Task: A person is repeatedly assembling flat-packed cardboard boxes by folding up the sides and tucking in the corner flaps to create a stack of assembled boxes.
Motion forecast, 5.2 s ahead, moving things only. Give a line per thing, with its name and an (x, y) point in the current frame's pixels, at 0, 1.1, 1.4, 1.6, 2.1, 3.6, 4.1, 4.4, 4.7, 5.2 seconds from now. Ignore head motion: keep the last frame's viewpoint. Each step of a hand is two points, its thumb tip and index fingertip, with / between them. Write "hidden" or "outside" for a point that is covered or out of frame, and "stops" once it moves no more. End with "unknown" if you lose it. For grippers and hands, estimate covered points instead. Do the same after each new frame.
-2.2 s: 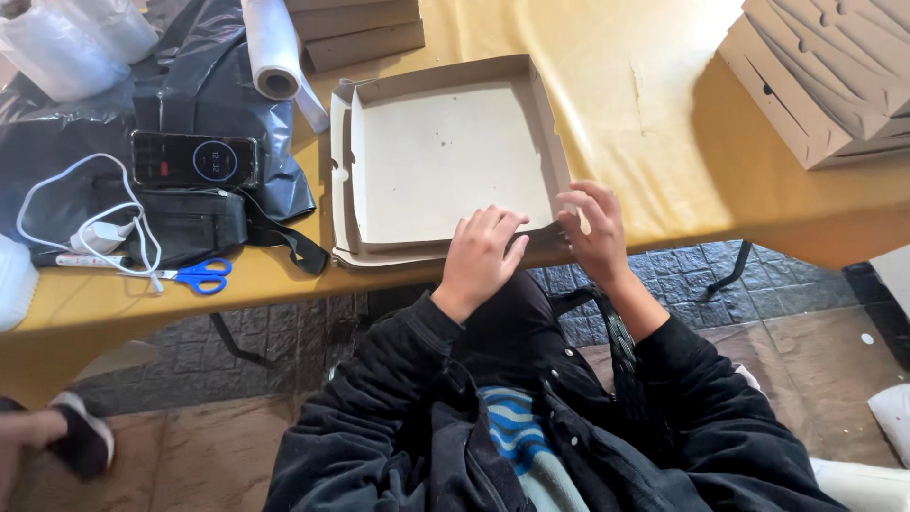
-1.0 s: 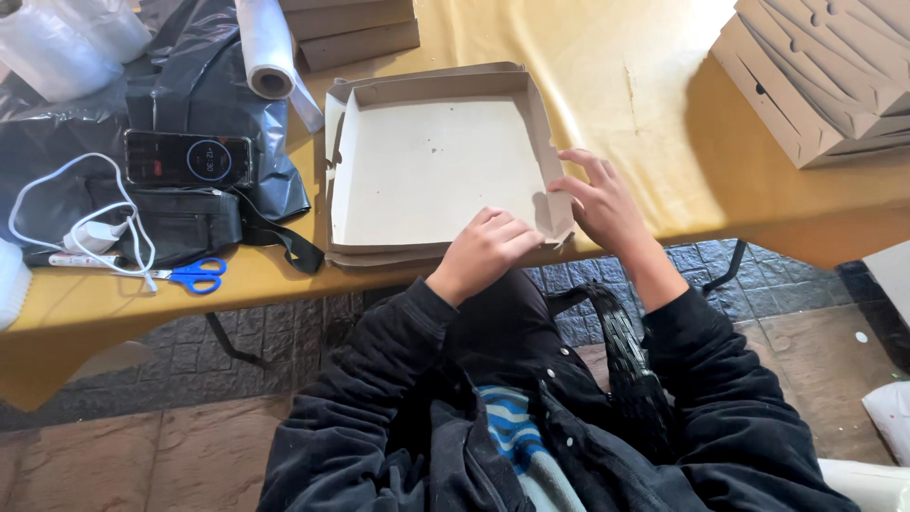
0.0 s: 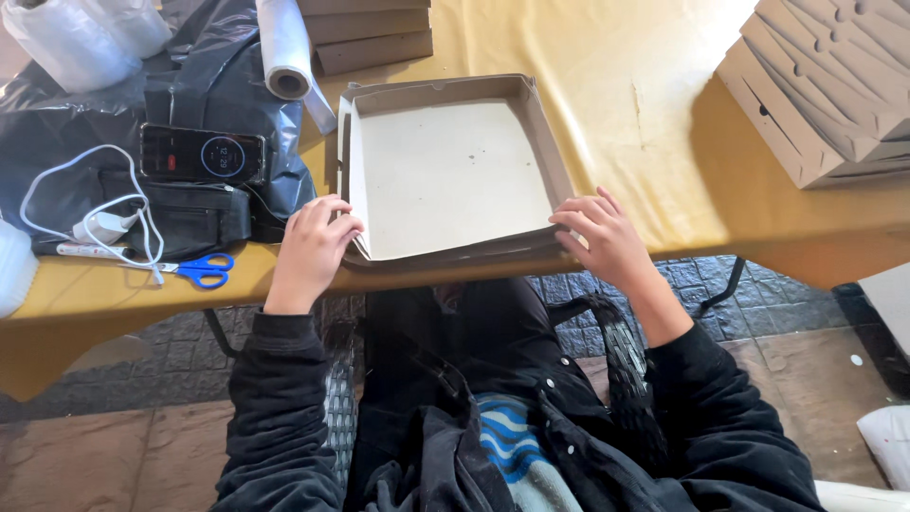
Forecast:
left hand: (359, 230)/(356, 231) (546, 223)/(547, 211) (545, 217)/(548, 207) (547, 216)/(549, 207) (553, 227)/(548, 222) (378, 232)/(373, 225) (546, 222)/(548, 201) (553, 221)/(556, 203) (550, 214)/(551, 202) (544, 216)/(550, 207)
right hand: (555, 233)/(551, 218) (557, 218)/(560, 201) (558, 217)/(561, 198) (559, 217)/(562, 196) (572, 215)/(559, 205) (563, 214)/(560, 203) (556, 215)/(562, 191) stops

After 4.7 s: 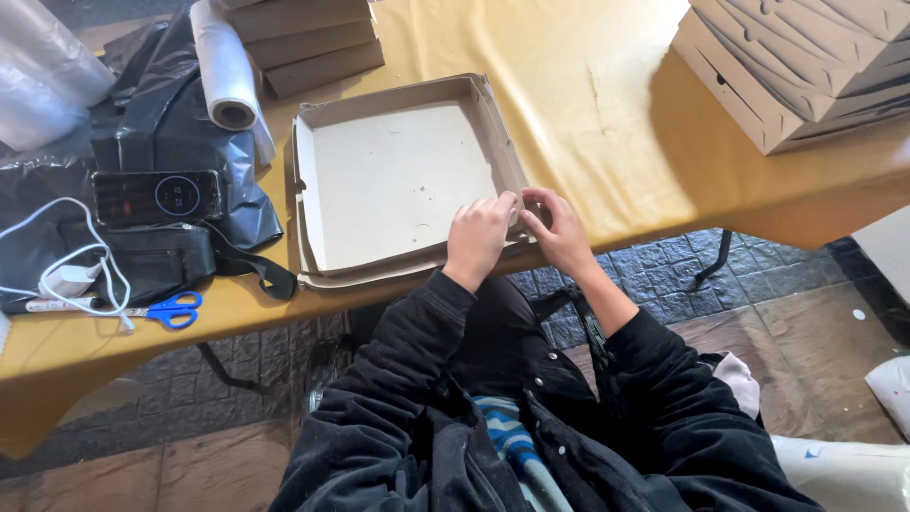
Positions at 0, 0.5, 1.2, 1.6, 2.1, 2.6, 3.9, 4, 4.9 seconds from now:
brown cardboard box tray with specks inside: (404, 175) (403, 177) (407, 175) (415, 190) (404, 183) (400, 183) (401, 177) (401, 179) (416, 184)
left hand: (514, 214)/(514, 201) (508, 216)/(513, 207) (519, 233)/(515, 227) (496, 278)/(494, 273) (344, 282)/(347, 278) (316, 257)/(327, 245) (520, 218)/(522, 212) (520, 217)/(521, 211) (513, 270)/(508, 261)
right hand: (517, 213)/(522, 190) (518, 212)/(523, 188) (537, 201)/(518, 189) (532, 194)/(528, 185) (530, 215)/(523, 210) (500, 239)/(493, 233) (525, 209)/(521, 185) (525, 208)/(521, 183) (539, 185)/(525, 174)

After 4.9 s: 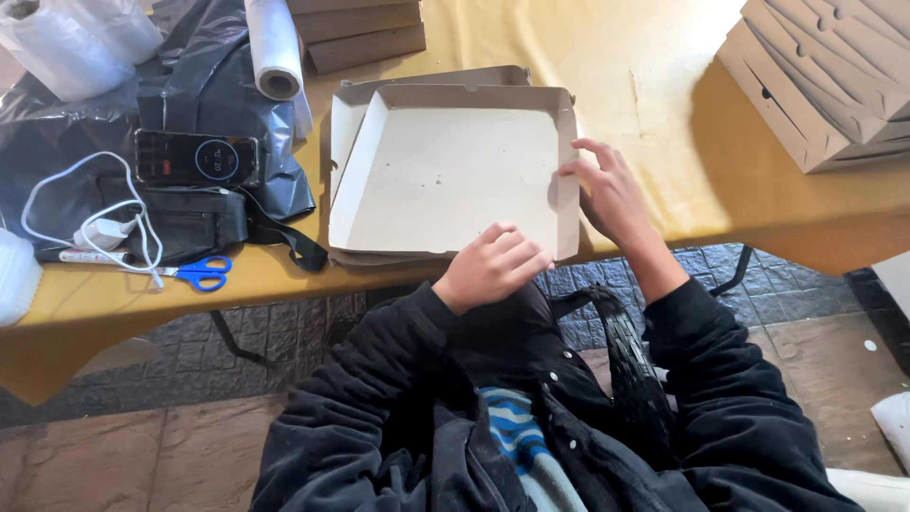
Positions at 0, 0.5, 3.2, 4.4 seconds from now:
brown cardboard box tray with specks inside: (458, 171) (466, 157) (456, 150) hidden
left hand: (550, 264)/(545, 256) (404, 248)/(409, 245) (580, 259)/(584, 224) (551, 208)/(558, 190)
right hand: (575, 184)/(563, 171) (548, 213)/(542, 209) outside (559, 211)/(560, 197)

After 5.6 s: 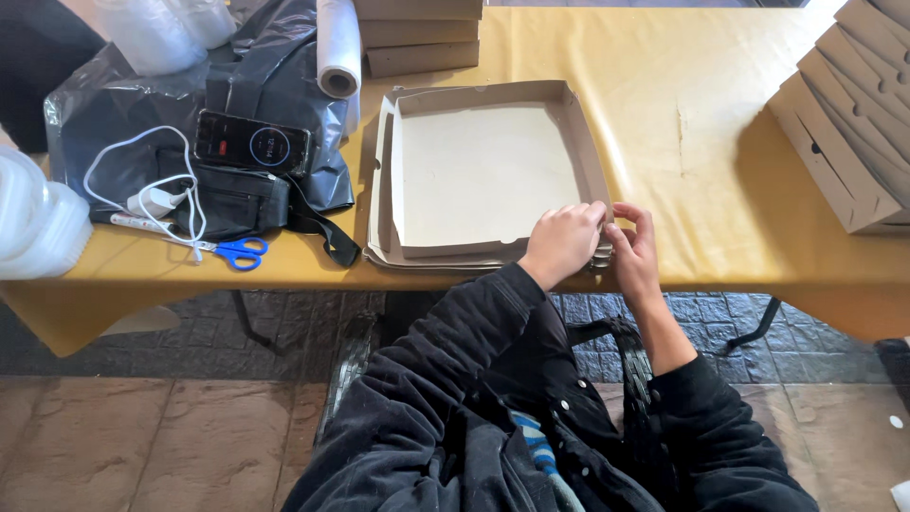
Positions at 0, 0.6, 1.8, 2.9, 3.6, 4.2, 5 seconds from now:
left hand: (592, 229)/(598, 221) (608, 232)/(604, 222) (460, 286)/(460, 283) (532, 246)/(538, 233) (596, 249)/(589, 234) (594, 248)/(589, 244) (448, 275)/(448, 269)
right hand: (611, 225)/(618, 205) (625, 225)/(625, 202) (586, 246)/(589, 236) (596, 237)/(602, 221) (602, 236)/(602, 220) (608, 221)/(603, 212) (600, 233)/(602, 224)

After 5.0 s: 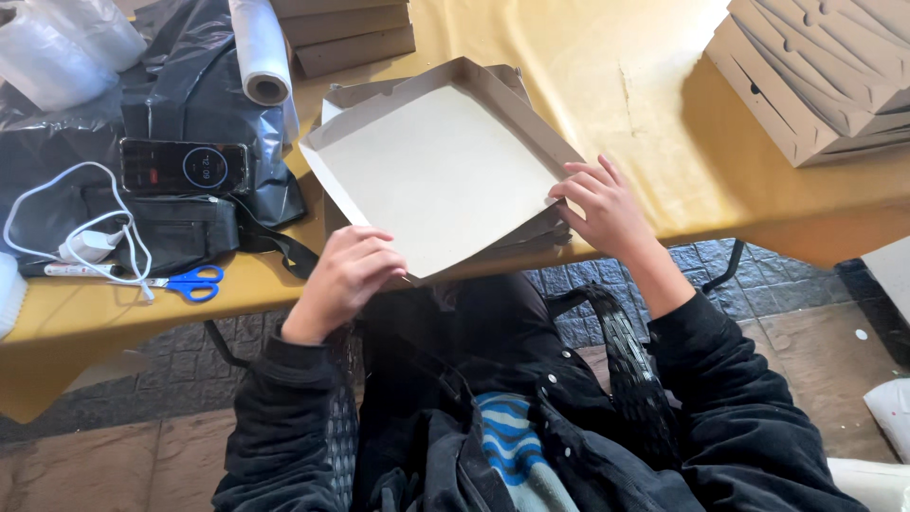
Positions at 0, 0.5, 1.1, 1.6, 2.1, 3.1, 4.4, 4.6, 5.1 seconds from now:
brown cardboard box tray with plain inside: (441, 171) (433, 169) (432, 166) (430, 164) (432, 163) (444, 160) (416, 153) (417, 156) (418, 163)
left hand: (405, 272)/(404, 266) (341, 249)/(345, 247) (490, 231)/(495, 216) (535, 213)/(539, 210) (531, 210)/(536, 204) (562, 218)/(562, 212) (340, 256)/(336, 247) (344, 252)/(337, 245) (516, 231)/(521, 210)
right hand: (554, 205)/(554, 196) (533, 224)/(529, 218) (546, 210)/(549, 186) (543, 210)/(550, 187) (543, 207)/(550, 183) (555, 154)/(546, 149) (534, 200)/(537, 184) (548, 200)/(547, 181) (544, 200)/(549, 182)

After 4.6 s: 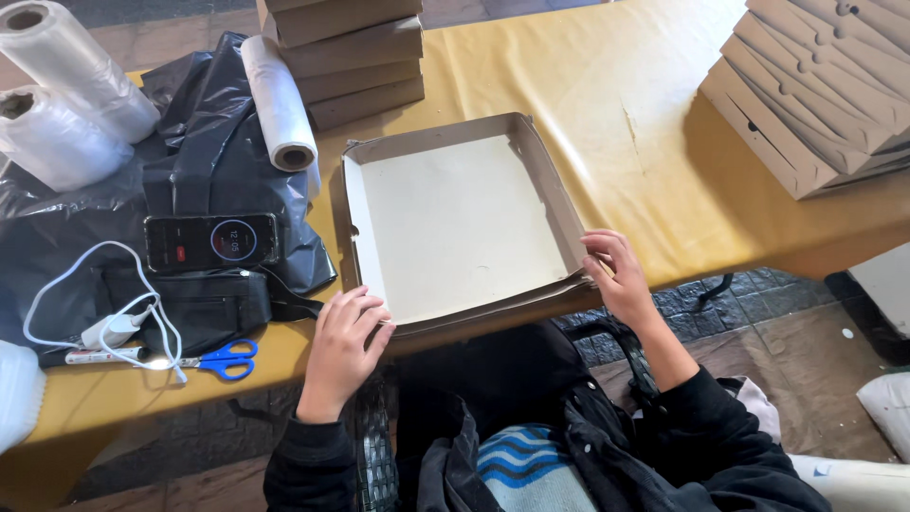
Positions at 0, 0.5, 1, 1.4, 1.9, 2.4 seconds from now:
left hand: (396, 328)/(385, 319) (556, 290)/(560, 268) (563, 269)/(557, 269) (557, 283)/(546, 275) (435, 306)/(402, 283) (435, 310)/(403, 279)
right hand: (585, 258)/(582, 239) (580, 257)/(583, 239) (576, 262)/(579, 243) (593, 256)/(584, 242) (548, 266)/(548, 244) (563, 286)/(559, 254)

